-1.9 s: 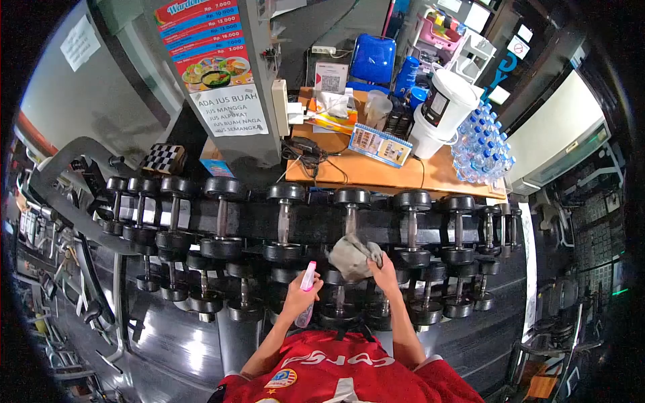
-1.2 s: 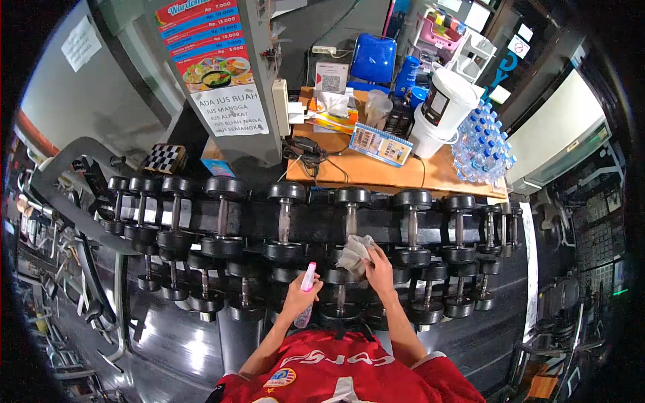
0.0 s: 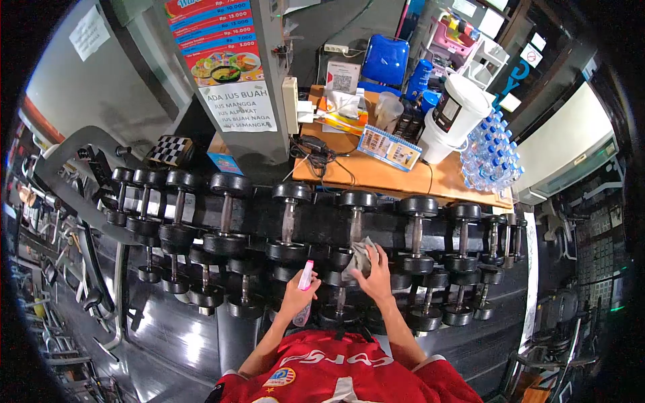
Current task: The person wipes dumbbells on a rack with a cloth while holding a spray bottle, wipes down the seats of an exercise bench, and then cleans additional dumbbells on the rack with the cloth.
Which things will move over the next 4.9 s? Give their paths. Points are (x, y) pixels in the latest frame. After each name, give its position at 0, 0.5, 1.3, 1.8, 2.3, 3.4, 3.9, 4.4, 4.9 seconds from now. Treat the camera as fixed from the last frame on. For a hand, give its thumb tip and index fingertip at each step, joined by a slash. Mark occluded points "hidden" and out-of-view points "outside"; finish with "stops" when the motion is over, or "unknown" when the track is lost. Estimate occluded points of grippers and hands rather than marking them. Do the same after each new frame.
gray cleaning cloth: (360, 259) (340, 251) (343, 256) (368, 271) (356, 274) (355, 276) (372, 267) (331, 270) (398, 299)
clear spray bottle with pink and white nozzle: (303, 292) (303, 294) (301, 297) (302, 299) (301, 300) (298, 292) (301, 306) (305, 314) (322, 332)
left hand: (319, 281)/(315, 275) (319, 283)/(315, 276) (316, 285)/(311, 280) (317, 287)/(314, 282) (317, 290)/(314, 284) (316, 283)/(313, 277) (321, 299)/(318, 293) (319, 306)/(315, 296) (338, 320)/(334, 317)
right hand: (362, 264)/(369, 248) (347, 261)/(338, 253) (352, 272)/(340, 264) (374, 271)/(378, 263) (363, 266)/(359, 260) (364, 275)/(357, 268) (372, 268)/(377, 261) (338, 279)/(334, 264) (404, 301)/(408, 290)

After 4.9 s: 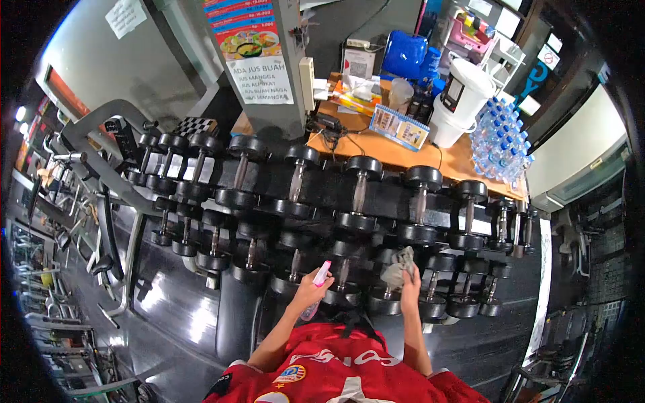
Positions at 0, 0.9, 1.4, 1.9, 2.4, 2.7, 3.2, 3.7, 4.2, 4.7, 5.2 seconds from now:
gray cleaning cloth: (398, 268) (371, 254) (340, 242) (356, 242) (360, 245) hidden hidden hidden (328, 240) (364, 268) (363, 267)
clear spray bottle with pink and white nozzle: (315, 290) (332, 281) (309, 301) (308, 296) (322, 293) (318, 292) (322, 291) (317, 291) (317, 296) (315, 294) (310, 290)
left hand: (333, 279)/(330, 277) (344, 272)/(341, 272) (321, 293)/(319, 291) (320, 289)/(319, 286) (334, 290)/(333, 286) (329, 291)/(328, 284) (333, 290)/(332, 284) (328, 290)/(326, 284) (327, 294)/(325, 288) (327, 293)/(326, 290) (323, 290)/(322, 286)
right hand: (404, 270)/(409, 260) (372, 266)/(374, 254) (326, 252)/(322, 248) (359, 254)/(356, 240) (363, 251)/(361, 242) (372, 243)/(374, 249) (377, 244)/(378, 247) (367, 241)/(366, 242) (331, 239)/(326, 236) (368, 268)/(372, 260) (366, 262)/(363, 260)

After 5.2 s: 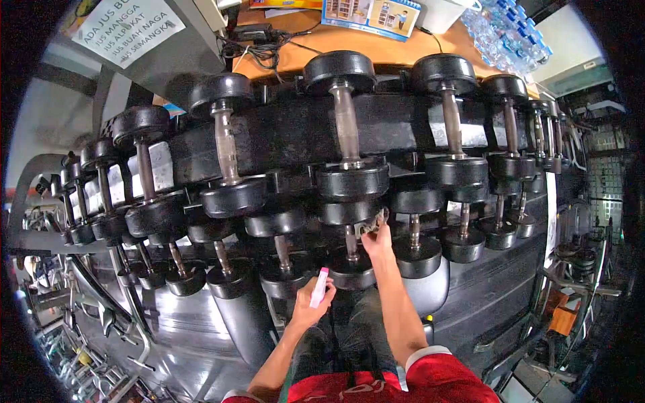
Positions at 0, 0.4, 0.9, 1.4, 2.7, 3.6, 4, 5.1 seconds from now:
gray cleaning cloth: (374, 224) (316, 242) (348, 237) (405, 240) (322, 254) (362, 244) (319, 259) (338, 271)
clear spray bottle with pink and white nozzle: (316, 296) (305, 297) (314, 302) (333, 301) (347, 343) (339, 340) stops
left hand: (333, 289)/(330, 282) (322, 291)/(318, 281) (331, 296)/(327, 290) (350, 289)/(346, 289) (361, 332)/(356, 328) (353, 333)/(349, 327) stops
right hand: (376, 215)/(371, 213) (322, 236)/(316, 235) (364, 226)/(356, 224) (416, 244)/(415, 231) (322, 257)/(321, 252) (365, 249)/(363, 246) (329, 264)/(322, 259) (325, 292)/(321, 287)

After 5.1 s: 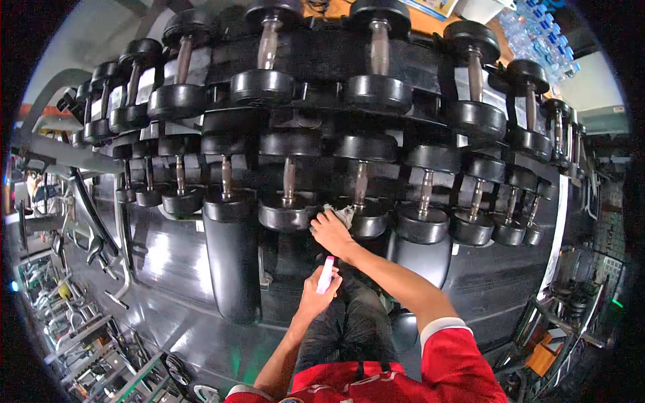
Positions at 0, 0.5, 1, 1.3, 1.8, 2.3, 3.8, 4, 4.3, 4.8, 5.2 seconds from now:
gray cleaning cloth: (341, 216) (390, 218) (341, 214) (366, 211) (365, 249) (369, 243) (341, 255) (343, 231) (344, 235) (403, 364) outside
clear spray bottle with pink and white nozzle: (322, 284) (315, 290) (325, 288) (326, 288) (320, 293) (299, 294) (282, 311) (285, 316) (281, 324) (293, 380) outside
left hand: (340, 279)/(335, 271) (331, 282)/(327, 275) (338, 278)/(334, 272) (338, 277)/(335, 273) (333, 288)/(330, 284) (312, 289)/(311, 283) (295, 307)/(293, 302) (297, 313)/(296, 308) (293, 322)/(292, 316) (309, 379)/(305, 369) outside
right hand: (322, 234)/(320, 229) (383, 234)/(386, 219) (322, 228)/(323, 225) (371, 231)/(365, 219) (364, 254)/(367, 247) (379, 243)/(379, 235) (361, 253)/(357, 242) (355, 226)/(351, 218) (349, 231)/(344, 222) (404, 370)/(412, 352) outside

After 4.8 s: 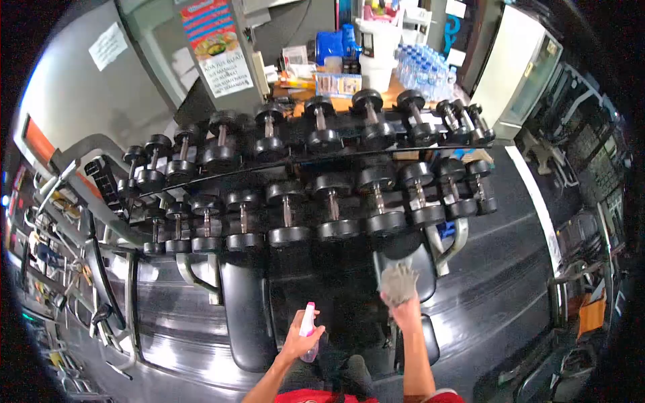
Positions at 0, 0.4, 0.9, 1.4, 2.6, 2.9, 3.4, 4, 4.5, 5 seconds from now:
gray cleaning cloth: (398, 283) (408, 351) (437, 364) (430, 319) (427, 225) (436, 191) (444, 122) (422, 115) (416, 114) (378, 80)
clear spray bottle with pink and white nozzle: (308, 331) (346, 381) outside (362, 358) (338, 247) (360, 203) (387, 140) (371, 94) (364, 102) (365, 117)
left hand: (323, 328)/(317, 314) (364, 380)/(361, 364) outside/(377, 389) (375, 352)/(372, 338) (355, 242)/(350, 231) (372, 199)/(367, 187) (394, 134)/(387, 129) (380, 89)/(375, 87) (372, 89)/(369, 95) (374, 106)/(371, 108)
right hand: (400, 286)/(400, 271) (414, 357)/(421, 337) (451, 366)/(450, 346) (449, 311)/(438, 300) (445, 215)/(430, 212) (448, 183)/(437, 182) (452, 117)/(444, 117) (430, 111)/(425, 111) (424, 109)/(419, 111) (379, 88)/(378, 80)

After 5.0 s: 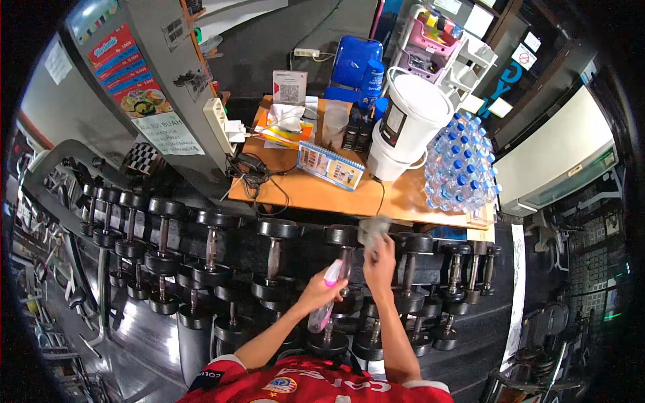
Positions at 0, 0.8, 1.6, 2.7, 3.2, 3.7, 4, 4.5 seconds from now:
gray cleaning cloth: (373, 233) (342, 229) (362, 215) (355, 218) (344, 228) (361, 256) (326, 261) (344, 239)
clear spray bottle with pink and white nozzle: (326, 295) (325, 305) (325, 304) (324, 302) (325, 304) (320, 308) (300, 311) (300, 315)
left hand: (345, 283)/(343, 272) (341, 295)/(340, 290) (341, 295)/(341, 289) (340, 295)/(340, 287) (340, 296)/(341, 288) (335, 299)/(334, 293) (310, 301)/(310, 297) (313, 308)/(312, 302)
right hand: (368, 250)/(373, 236) (356, 241)/(348, 228) (366, 226)/(365, 216) (348, 218)/(346, 215) (359, 243)/(351, 233) (372, 248)/(367, 246) (341, 259)/(334, 255) (353, 248)/(346, 237)

